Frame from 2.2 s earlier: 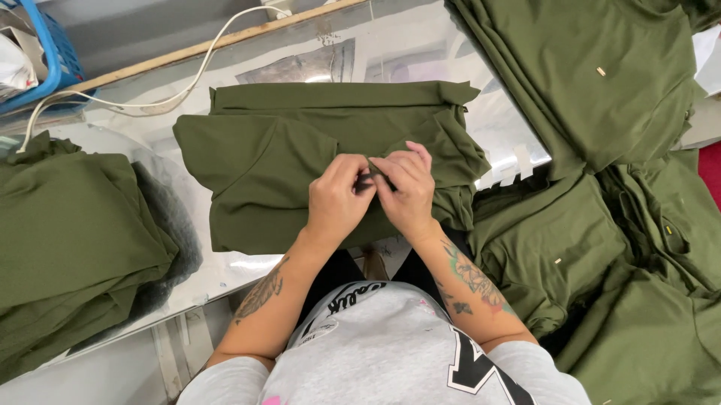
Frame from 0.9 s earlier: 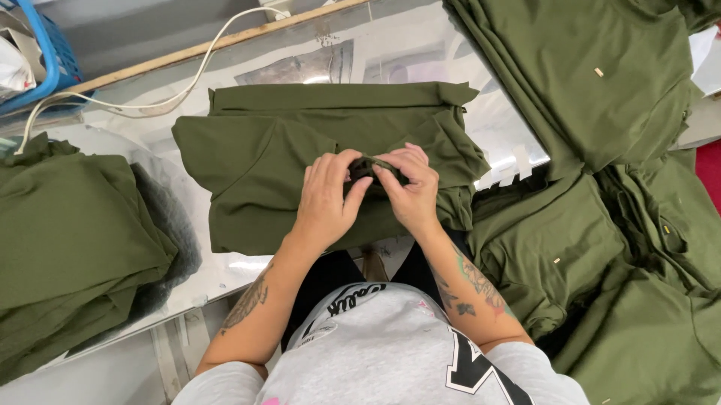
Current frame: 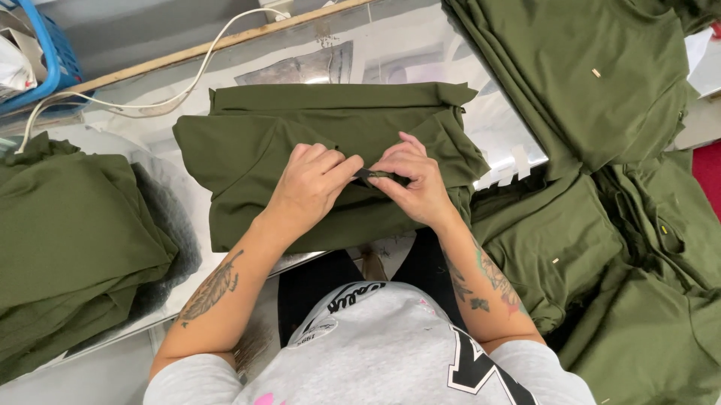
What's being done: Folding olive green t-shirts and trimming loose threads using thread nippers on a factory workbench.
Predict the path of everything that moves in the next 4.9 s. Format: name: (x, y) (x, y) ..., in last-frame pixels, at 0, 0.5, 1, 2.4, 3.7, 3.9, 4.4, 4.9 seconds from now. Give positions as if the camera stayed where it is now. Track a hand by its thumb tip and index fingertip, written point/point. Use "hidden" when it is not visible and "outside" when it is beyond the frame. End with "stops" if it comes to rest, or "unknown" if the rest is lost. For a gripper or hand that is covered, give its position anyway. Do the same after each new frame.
black thread nippers: (363, 173) (363, 177) (363, 179) (358, 192) (356, 183) (368, 189) (364, 196) (367, 170)
left hand: (353, 172)/(365, 158) (353, 175)/(365, 162) (353, 176)/(365, 165) (364, 169)/(369, 167) (365, 169)/(371, 166) (371, 166)/(374, 163) (380, 189)/(380, 188) (369, 177)/(364, 161)
right hand: (369, 178)/(369, 174) (369, 183)/(369, 179) (369, 184)/(369, 181) (375, 165)/(374, 162) stops

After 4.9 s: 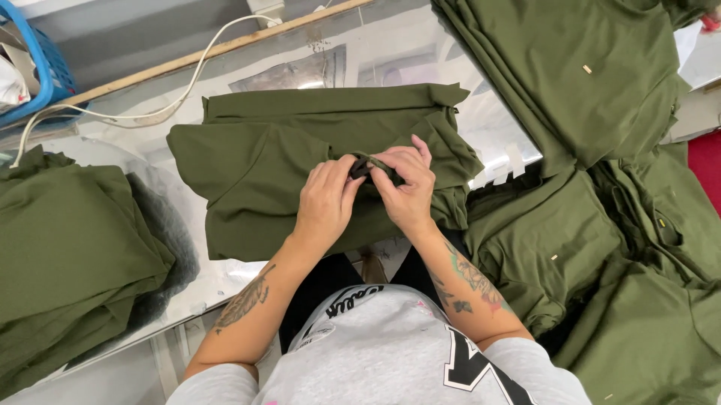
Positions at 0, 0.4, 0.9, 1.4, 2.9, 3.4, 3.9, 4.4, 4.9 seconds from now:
black thread nippers: (359, 170) (362, 166) (362, 167) (351, 164) (347, 186) (340, 173) (358, 173) stops
left hand: (362, 177)/(356, 161) (362, 175)/(359, 160) (364, 176)/(359, 159) (358, 169)/(353, 154) (357, 167)/(362, 165) (350, 165)/(352, 166) (360, 184)/(354, 169) (359, 177)/(358, 164) (361, 178)/(359, 162)

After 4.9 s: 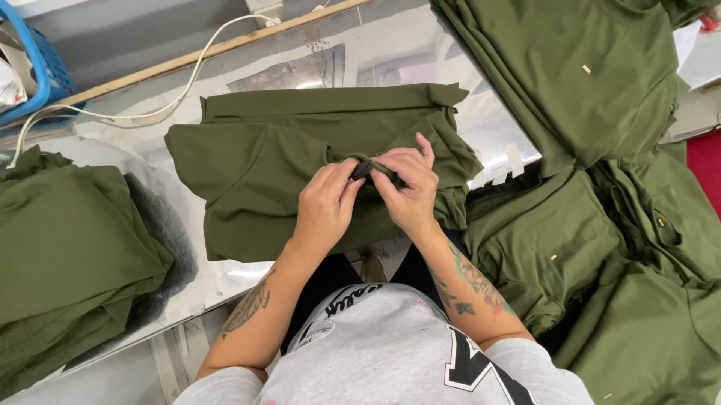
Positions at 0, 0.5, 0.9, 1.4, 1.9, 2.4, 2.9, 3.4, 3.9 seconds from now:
black thread nippers: (360, 171) (361, 169) (357, 167) (360, 170) (364, 174) (371, 169) (370, 167) (351, 163) (315, 134)
left hand: (361, 178)/(359, 163) (359, 177)/(359, 162) (356, 174)/(356, 160) (386, 204)/(391, 206) (357, 181)/(363, 154) (362, 178)/(368, 151) (361, 176)/(366, 149) (349, 165)/(345, 139) (323, 145)/(312, 122)
right hand: (371, 166)/(372, 161) (369, 166)/(372, 163) (370, 167)/(372, 163) (370, 170)/(369, 165) (373, 167)/(373, 162) (377, 165)/(376, 160) (375, 164)/(375, 159) (369, 164)/(373, 159) (357, 161)/(360, 158)

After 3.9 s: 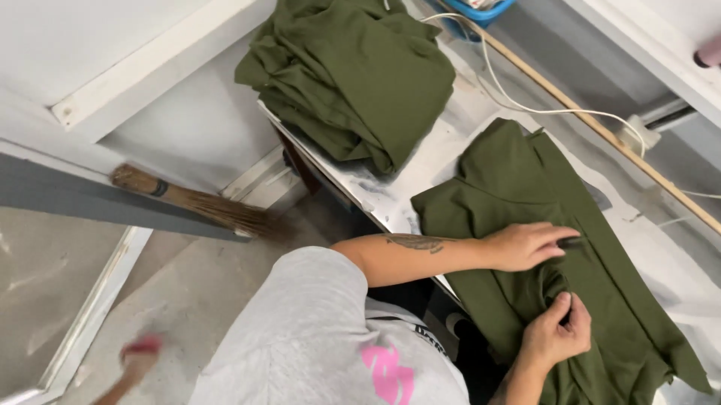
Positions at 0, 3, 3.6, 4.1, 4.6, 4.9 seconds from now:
black thread nippers: (568, 242) (580, 251) stops
olive green t-shirt: (539, 276) (590, 292) stops
left hand: (561, 253)/(579, 235) (568, 260)/(589, 248) stops

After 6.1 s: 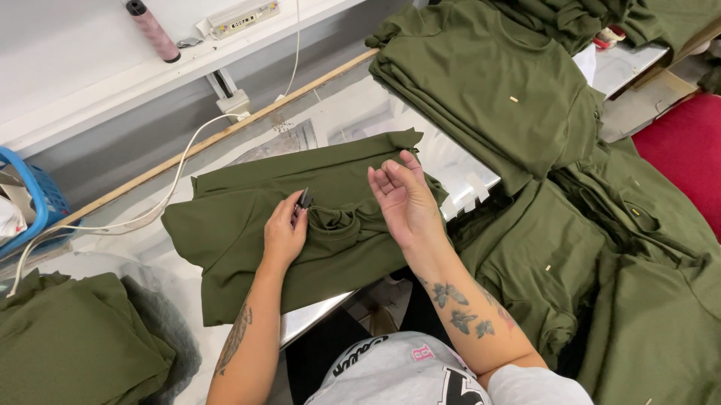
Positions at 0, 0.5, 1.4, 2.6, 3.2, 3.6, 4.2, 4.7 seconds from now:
black thread nippers: (304, 198) (304, 199) (303, 200) (308, 218) (319, 221) (346, 226) (308, 225) (318, 225)
left hand: (305, 213)/(302, 193) (305, 213)/(302, 194) (304, 215)/(302, 195) (320, 214)/(320, 206) (317, 218)/(324, 210) (334, 223)/(338, 217) (321, 219)/(320, 209) (323, 219)/(324, 214)
right hand: (392, 166)/(404, 155) (386, 168)/(399, 151) (383, 173)/(402, 163) (331, 219)/(332, 214) stops

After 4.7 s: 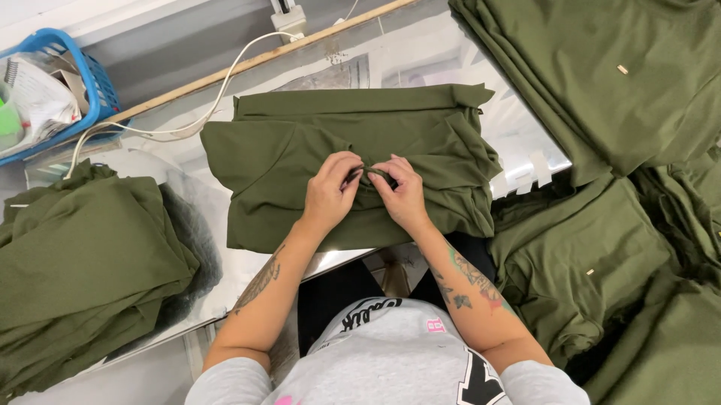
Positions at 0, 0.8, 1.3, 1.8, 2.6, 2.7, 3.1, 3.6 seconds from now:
black thread nippers: (351, 177) (345, 169) (386, 186) (370, 174) (359, 171) (372, 176) (345, 165) (358, 174)
left hand: (358, 171)/(360, 166) (359, 166)/(358, 166) (372, 174)/(370, 176) (362, 172)/(364, 168) (362, 172)/(364, 166) (362, 172)/(368, 170) (355, 171)/(351, 148) (349, 178)/(361, 164)

